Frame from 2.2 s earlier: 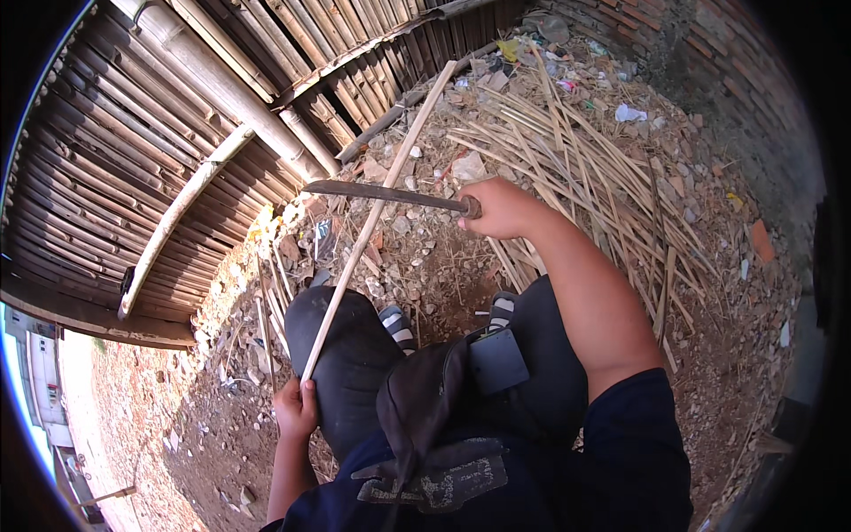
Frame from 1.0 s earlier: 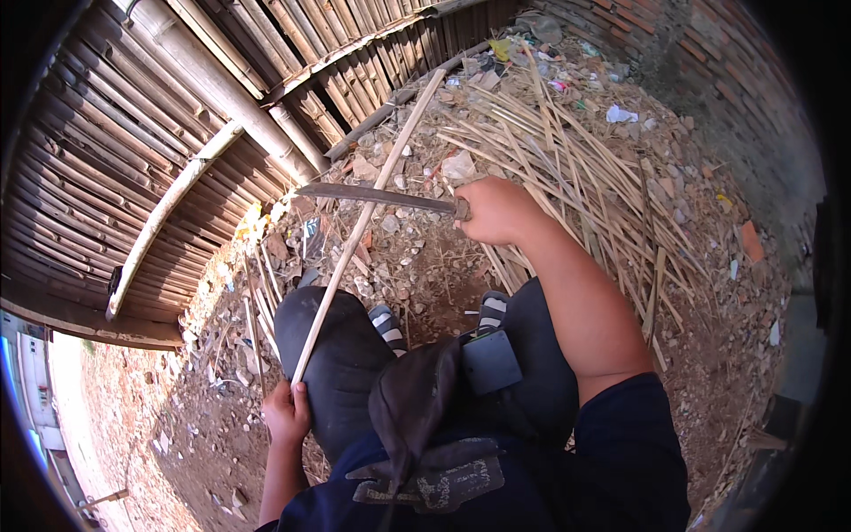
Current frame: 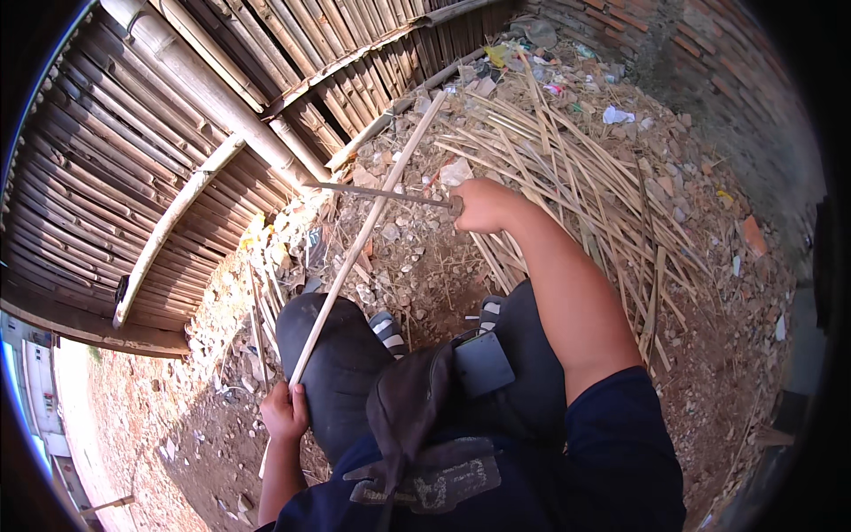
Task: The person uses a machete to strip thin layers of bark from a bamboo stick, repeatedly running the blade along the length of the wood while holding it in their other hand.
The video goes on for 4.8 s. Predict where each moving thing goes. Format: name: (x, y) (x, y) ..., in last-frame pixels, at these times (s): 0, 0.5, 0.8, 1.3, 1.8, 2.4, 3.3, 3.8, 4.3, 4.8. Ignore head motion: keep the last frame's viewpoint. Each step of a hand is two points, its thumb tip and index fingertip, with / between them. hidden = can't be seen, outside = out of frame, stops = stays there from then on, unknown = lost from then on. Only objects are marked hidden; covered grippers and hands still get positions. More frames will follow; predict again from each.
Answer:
machete: (386, 194) (433, 189) (374, 226) (378, 245) (417, 181) (417, 180) (412, 174) (389, 183) (384, 205) (372, 230)
long thin bamboo stick: (352, 258) (355, 295) (358, 299) (359, 319) (363, 305) (363, 310) (362, 296) (356, 268) (355, 282) (354, 290)
right hand: (468, 226)/(462, 217) (483, 222)/(475, 212) (460, 239)/(449, 217) (460, 255)/(452, 239) (477, 221)/(475, 211) (478, 217)/(476, 205) (484, 205)/(475, 195) (460, 222)/(454, 203) (453, 238)/(451, 213) (443, 243)/(446, 225)

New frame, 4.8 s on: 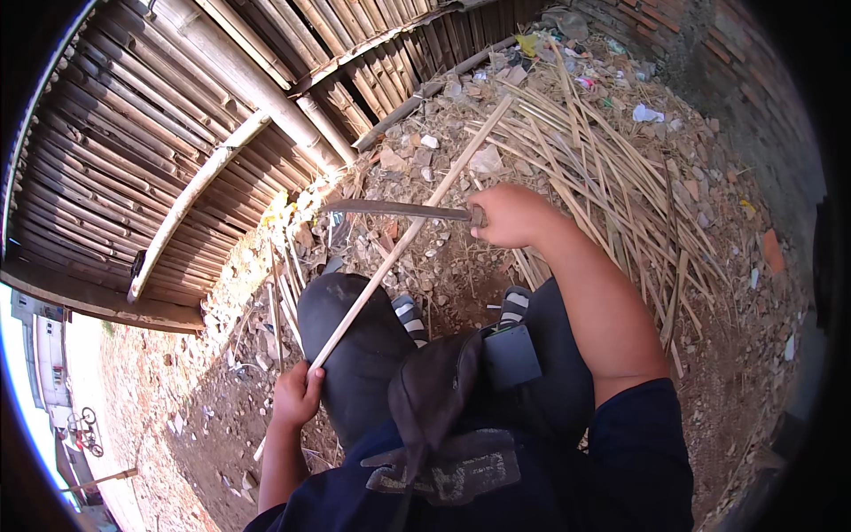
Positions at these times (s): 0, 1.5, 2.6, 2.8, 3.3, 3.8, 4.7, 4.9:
machete: (406, 210) (445, 161) (453, 156) (400, 198) (424, 186) (416, 192) (406, 209) (454, 154)
right hand: (478, 229)/(482, 211) (491, 210)/(496, 195) (511, 199)/(515, 183) (480, 229)/(479, 213) (491, 221)/(495, 203) (490, 228)/(489, 205) (489, 232)/(481, 214) (507, 201)/(506, 188)

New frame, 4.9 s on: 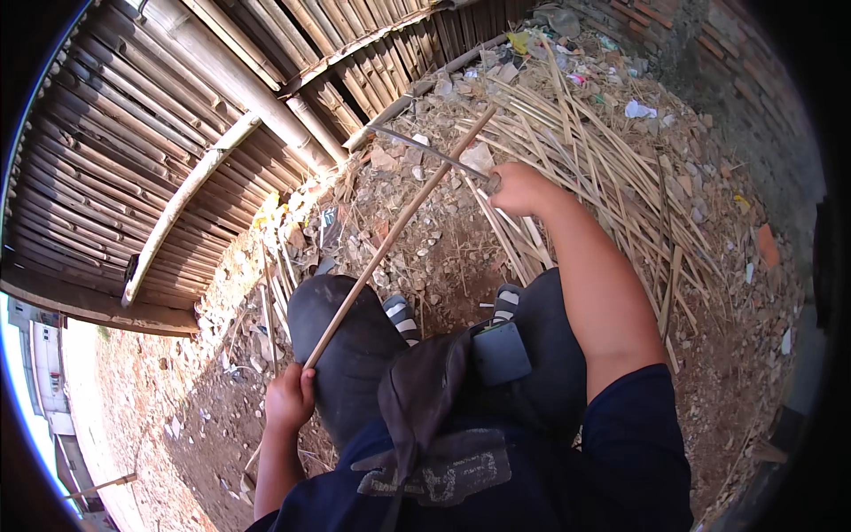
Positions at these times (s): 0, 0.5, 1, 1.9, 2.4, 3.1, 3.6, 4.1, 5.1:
machete: (437, 153) (438, 148) (441, 141) (379, 215) (396, 181) (403, 170) (414, 162) (444, 144) (410, 168)
long thin bamboo stick: (366, 275) (367, 269) (367, 266) (370, 249) (371, 242) (369, 234) (372, 232) (371, 237) (360, 227)
right hand: (492, 199)/(491, 185) (488, 202)/(490, 186) (487, 196)/(492, 181) (464, 229)/(458, 214) (469, 215)/(472, 197) (472, 209)/(474, 189) (476, 207)/(478, 187) (495, 196)/(499, 171) (478, 209)/(477, 189)

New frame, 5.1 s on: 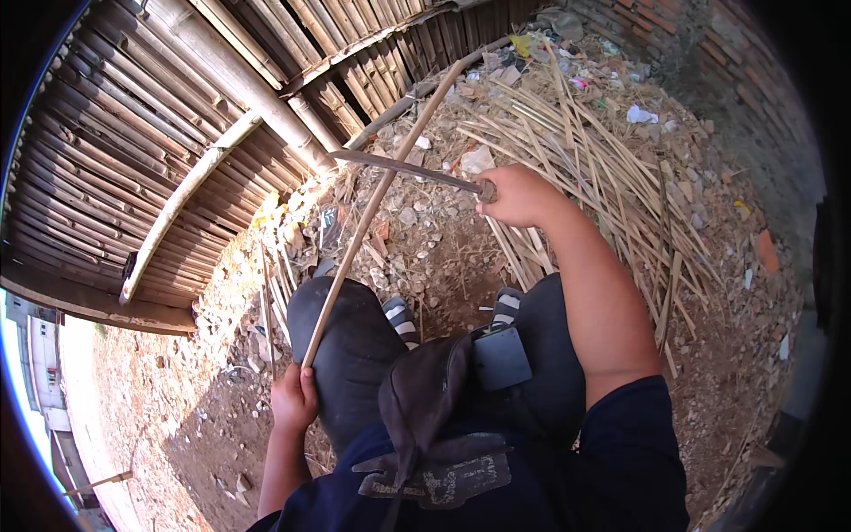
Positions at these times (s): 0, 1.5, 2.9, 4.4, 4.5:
machete: (414, 170) (404, 187) (390, 208) stops
long thin bamboo stick: (362, 229) (357, 215) stops
right hand: (481, 212)/(480, 193) (476, 223)/(473, 203) (464, 233)/(467, 220) (466, 232)/(461, 210) (467, 232)/(461, 209)

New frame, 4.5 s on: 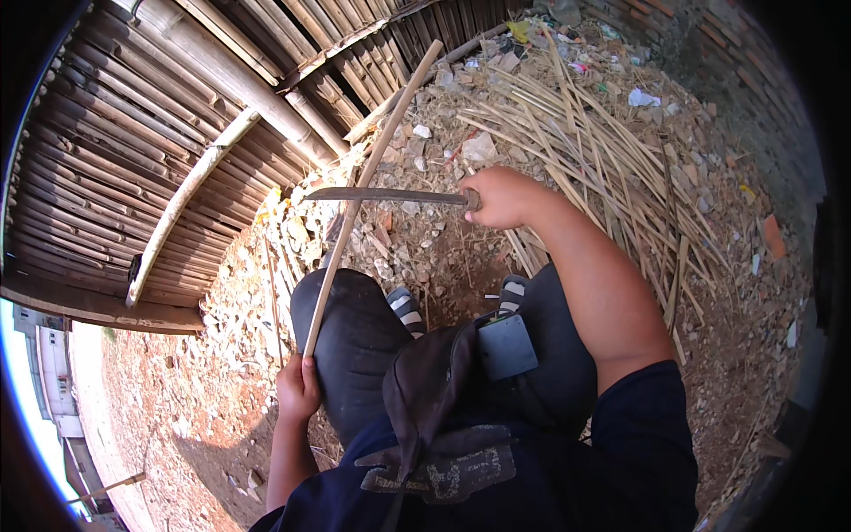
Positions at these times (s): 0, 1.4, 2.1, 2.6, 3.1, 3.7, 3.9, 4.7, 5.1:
machete: (394, 194) (407, 170) (393, 200) (391, 199) (425, 152) (415, 150) stops
long thin bamboo stick: (355, 203) (358, 219) (356, 220) (356, 220) (355, 217) (349, 203) stops
right hand: (468, 219)/(462, 196) (472, 208)/(475, 185) (469, 224)/(469, 206) (472, 226)/(472, 209) (489, 203)/(495, 185) (479, 205)/(481, 188) (480, 202)/(485, 180) stops

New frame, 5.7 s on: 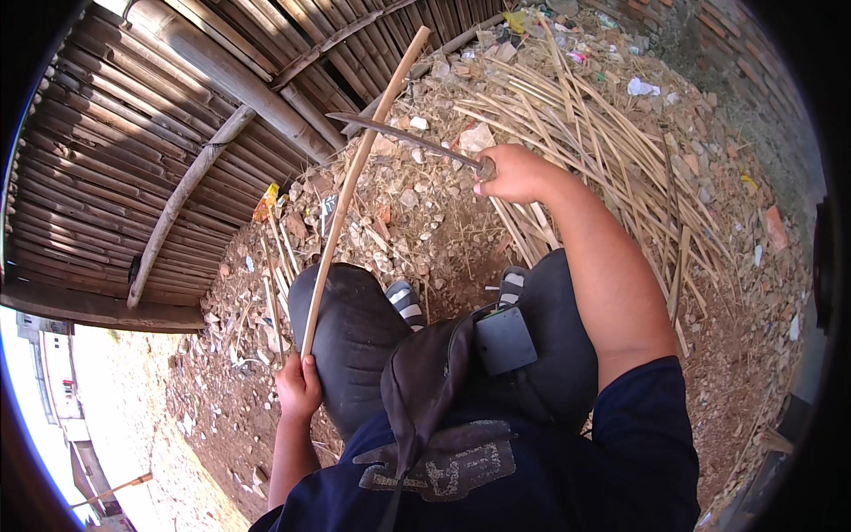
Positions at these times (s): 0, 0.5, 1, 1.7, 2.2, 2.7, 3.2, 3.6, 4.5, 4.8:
machete: (414, 138) (414, 137) (415, 147) (384, 186) (412, 148) (423, 145) (411, 161) (418, 144) (463, 121) (406, 186)
long thin bamboo stick: (347, 192) (348, 189) (347, 205) (345, 198) (354, 208) (360, 229) (360, 252) (363, 267) (374, 278) (383, 267)
left hand: (308, 355)/(306, 370) (307, 355)/(306, 371) (308, 356)/(306, 369) (309, 358)/(304, 369) (307, 355)/(302, 367) (305, 366)/(300, 376) (308, 382)/(300, 390) stops
right hand: (479, 192)/(482, 170) (479, 192)/(483, 172) (485, 187)/(485, 167) (477, 204)/(467, 185) (487, 190)/(482, 171) (501, 185)/(488, 173) (493, 193)/(482, 181) (495, 187)/(488, 176) (513, 171)/(511, 162) (487, 210)/(487, 191)

